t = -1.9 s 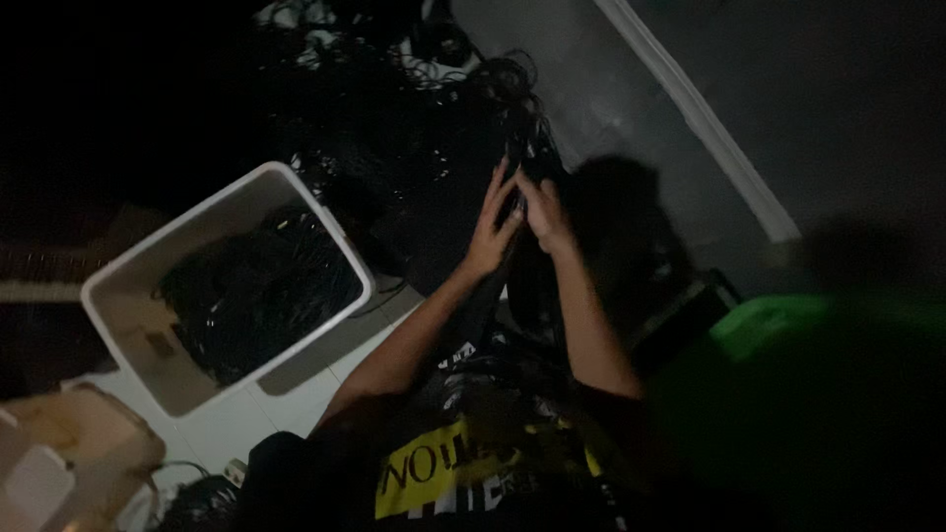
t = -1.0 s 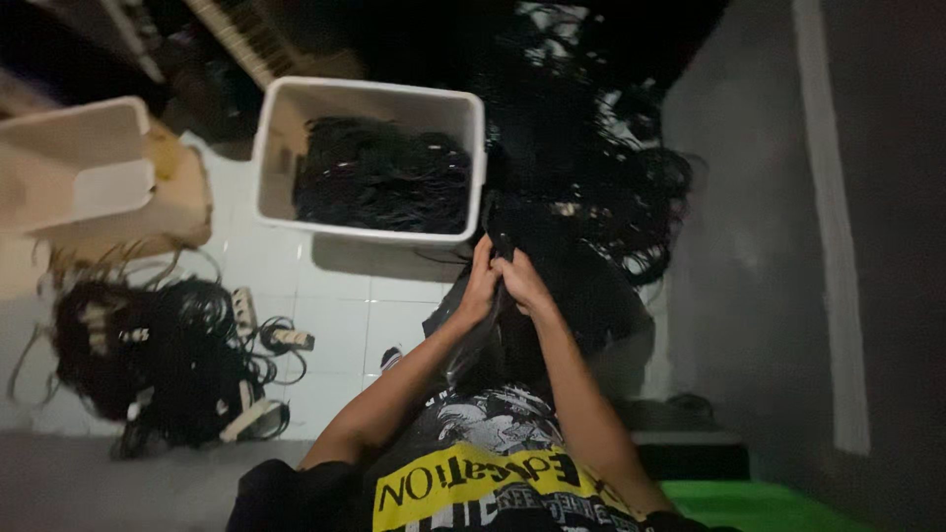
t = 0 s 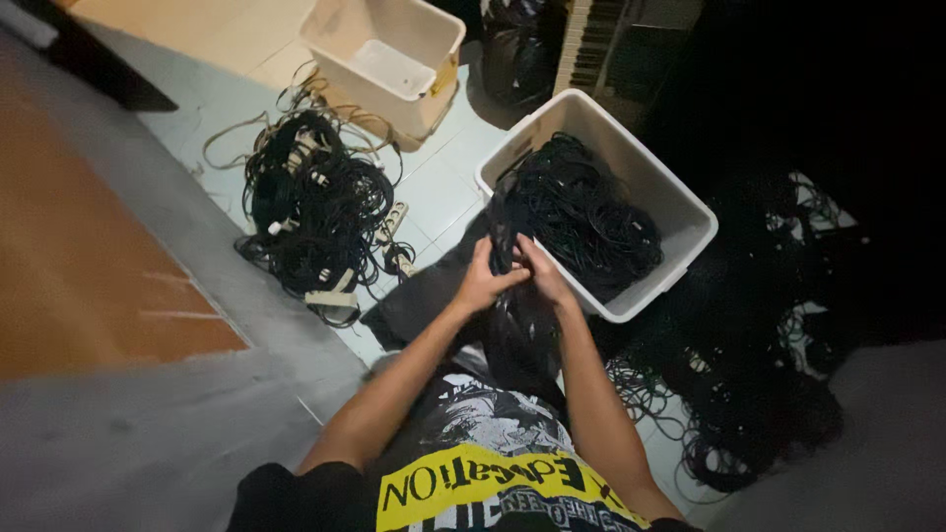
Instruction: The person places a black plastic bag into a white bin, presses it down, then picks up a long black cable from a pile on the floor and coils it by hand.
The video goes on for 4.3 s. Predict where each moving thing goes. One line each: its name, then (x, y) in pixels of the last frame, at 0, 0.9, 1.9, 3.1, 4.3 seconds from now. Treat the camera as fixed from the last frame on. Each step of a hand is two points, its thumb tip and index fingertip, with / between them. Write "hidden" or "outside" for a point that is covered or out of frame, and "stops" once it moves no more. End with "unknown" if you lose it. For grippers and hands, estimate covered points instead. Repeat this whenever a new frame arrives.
black plastic bag: (485, 303) (466, 251) (492, 231) (489, 277) (508, 269)
left hand: (521, 274)/(504, 240) (529, 248)/(527, 230) (454, 263)/(453, 259) (424, 261)/(426, 256) (457, 251)/(456, 251)
right hand: (527, 240)/(514, 234) (530, 214)/(526, 215) (549, 194)/(549, 198) (553, 268)/(553, 267) (557, 285)/(583, 298)

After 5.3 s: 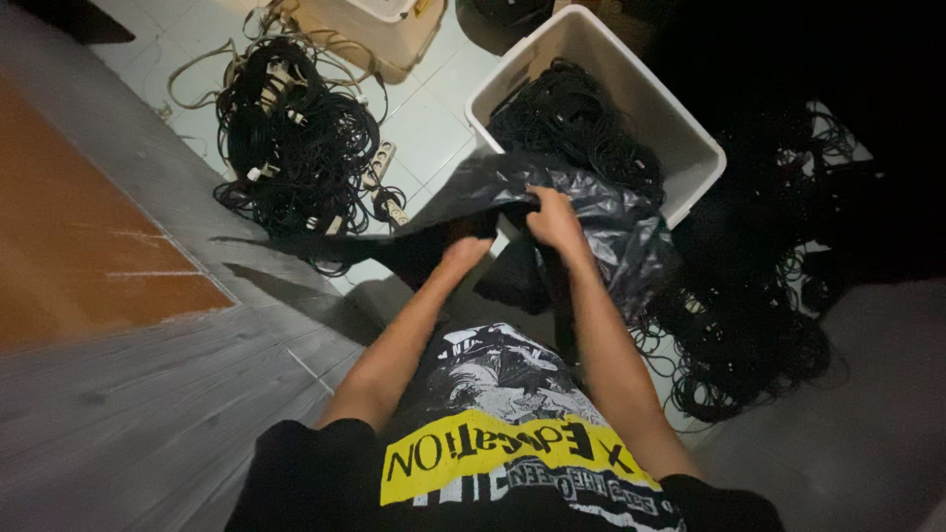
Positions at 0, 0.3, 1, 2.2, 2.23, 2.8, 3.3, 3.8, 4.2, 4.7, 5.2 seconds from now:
black plastic bag: (525, 214) (531, 231) (514, 229) (545, 244) (548, 243) (538, 251) (567, 277) (571, 264) (554, 241) (498, 263) (490, 270)
left hand: (487, 218)/(490, 211) (503, 239)/(497, 220) (485, 250)/(477, 232) (499, 270)/(496, 241) (500, 271)/(498, 243) (485, 284)/(486, 261) (478, 269)/(478, 254) (490, 255)/(493, 240) (490, 253)/(494, 238) (460, 268)/(462, 264) (438, 268)/(441, 264)
right hand: (537, 216)/(530, 189) (543, 211)/(538, 186) (554, 260)/(548, 228) (520, 273)/(512, 242) (520, 273)/(512, 244) (509, 290)/(502, 256) (525, 272)/(526, 258) (563, 254)/(560, 228) (568, 243)/(568, 224) (577, 263)/(576, 255) (568, 295)/(565, 288)

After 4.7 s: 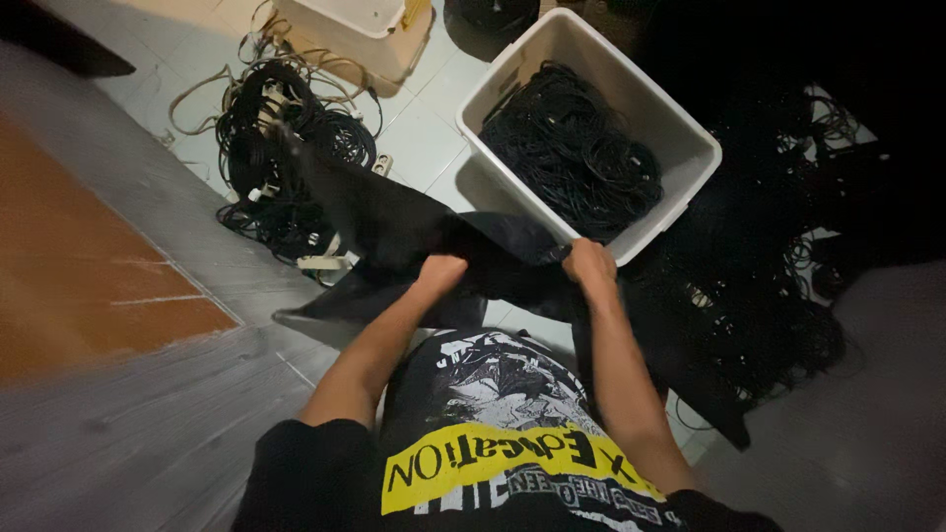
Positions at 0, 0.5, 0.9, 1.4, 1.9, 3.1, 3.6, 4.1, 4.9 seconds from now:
black plastic bag: (495, 263) (488, 271) (495, 274) (495, 273) (498, 271) (518, 263) (526, 266) (494, 232) (509, 258)
left hand: (459, 271)/(460, 266) (436, 273)/(439, 269) (423, 291)/(436, 263) (421, 270)/(453, 239) (443, 256)/(464, 233) (467, 234)/(488, 216) (494, 245)/(492, 235) (527, 267)/(530, 254) (482, 295)/(489, 293)
right hand: (573, 256)/(573, 248) (569, 288)/(566, 282) (579, 292)/(579, 292) (565, 307)/(563, 305) (568, 299)/(567, 299) (568, 287)/(568, 289) (589, 302)/(587, 261) (539, 287)/(547, 246) (548, 294)/(550, 296)

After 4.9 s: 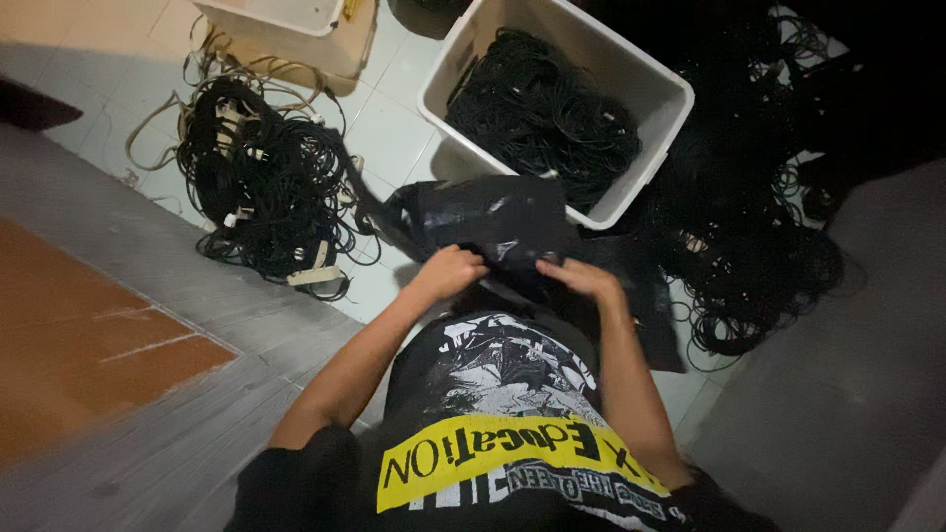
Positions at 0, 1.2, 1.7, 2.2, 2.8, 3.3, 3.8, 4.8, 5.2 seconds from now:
black plastic bag: (495, 236) (474, 238) (474, 230) (488, 218) (499, 246) (485, 226) (478, 231) (476, 235) (469, 234)
left hand: (474, 277)/(480, 274) (460, 278)/(465, 276) (506, 295)/(512, 293) (491, 218)/(477, 177) (488, 220)/(483, 220) (474, 200)/(463, 199) (501, 229)/(482, 212) (505, 237)/(482, 222) (514, 239)/(505, 221)
right hand: (539, 266)/(544, 268) (510, 277)/(505, 260) (487, 250)/(501, 251) (511, 256)/(512, 230) (523, 234)/(508, 243) (533, 257)/(538, 251) (533, 220)/(513, 223) (524, 251)/(518, 235) (514, 253)/(505, 238)

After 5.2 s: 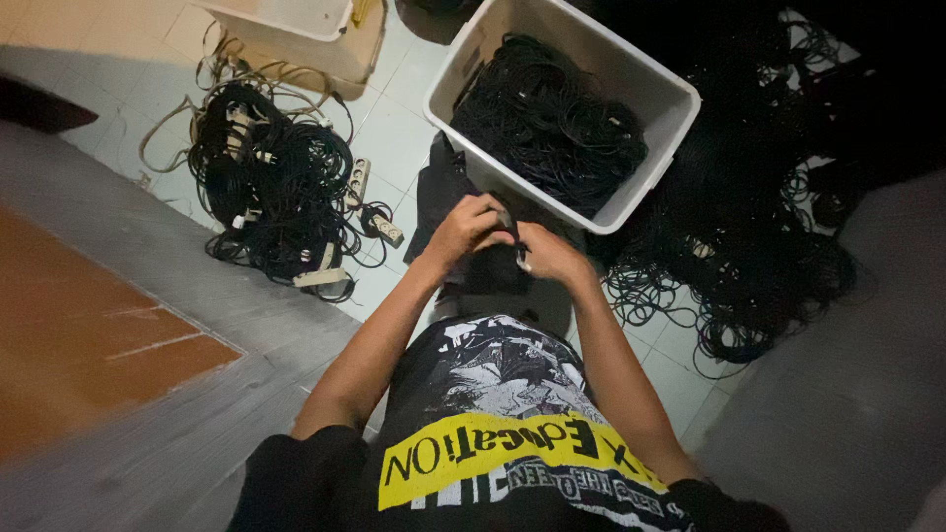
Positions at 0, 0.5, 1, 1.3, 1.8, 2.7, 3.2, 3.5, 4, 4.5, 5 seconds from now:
black plastic bag: (470, 236) (471, 238) (467, 243) (467, 242) (464, 246) (454, 244) (446, 240) (447, 201) (468, 188) (483, 178) (507, 188)
left hand: (514, 242)/(506, 224) (465, 200)/(447, 203) (436, 181)/(423, 196) (418, 177)/(422, 192) (455, 215)/(432, 180) (395, 174)/(392, 184) (394, 170)/(367, 156) (434, 208)/(404, 199) (490, 240)/(471, 214) (496, 238)/(483, 206) (483, 217)/(483, 205)
right hand: (516, 254)/(506, 240) (492, 258)/(506, 229) (495, 254)/(508, 227) (497, 261)/(508, 250) (501, 258)/(507, 255) (490, 274)/(500, 246) (504, 264)/(504, 255) (505, 256)/(509, 251) (497, 250)/(503, 245) (499, 242)/(496, 237) (509, 218)/(522, 231)

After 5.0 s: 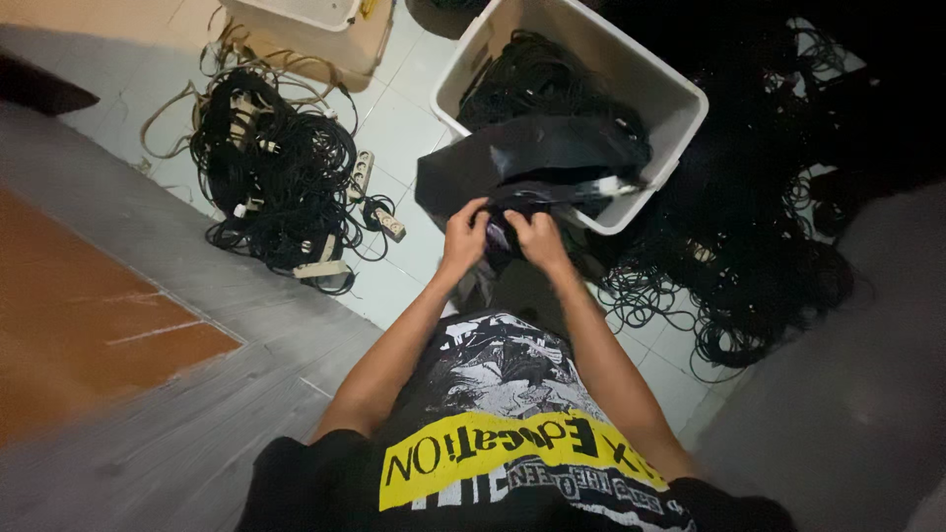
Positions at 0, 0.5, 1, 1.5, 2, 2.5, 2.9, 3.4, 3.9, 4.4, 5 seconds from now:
black plastic bag: (510, 185) (506, 193) (479, 163) (437, 160) (458, 186) (538, 229) (538, 221) (576, 232) (576, 207) (585, 195) (597, 210)
left hand: (486, 213)/(486, 201) (465, 206)/(470, 185) (442, 168)/(451, 163) (367, 166)/(385, 160) (382, 196)/(393, 209) (489, 261)/(491, 210) (488, 217)/(491, 188) (532, 235)/(545, 185) (535, 184)/(550, 173) (552, 162)/(567, 151) (553, 148)/(553, 145)
right hand: (511, 214)/(524, 228) (493, 240)/(499, 233) (497, 254)/(510, 243) (551, 246)/(548, 215) (548, 238)/(542, 217) (555, 233)/(554, 216) (619, 239)/(623, 223) (632, 224)/(629, 210) (617, 249)/(641, 234) (649, 240)/(665, 212) (676, 230)/(683, 212)

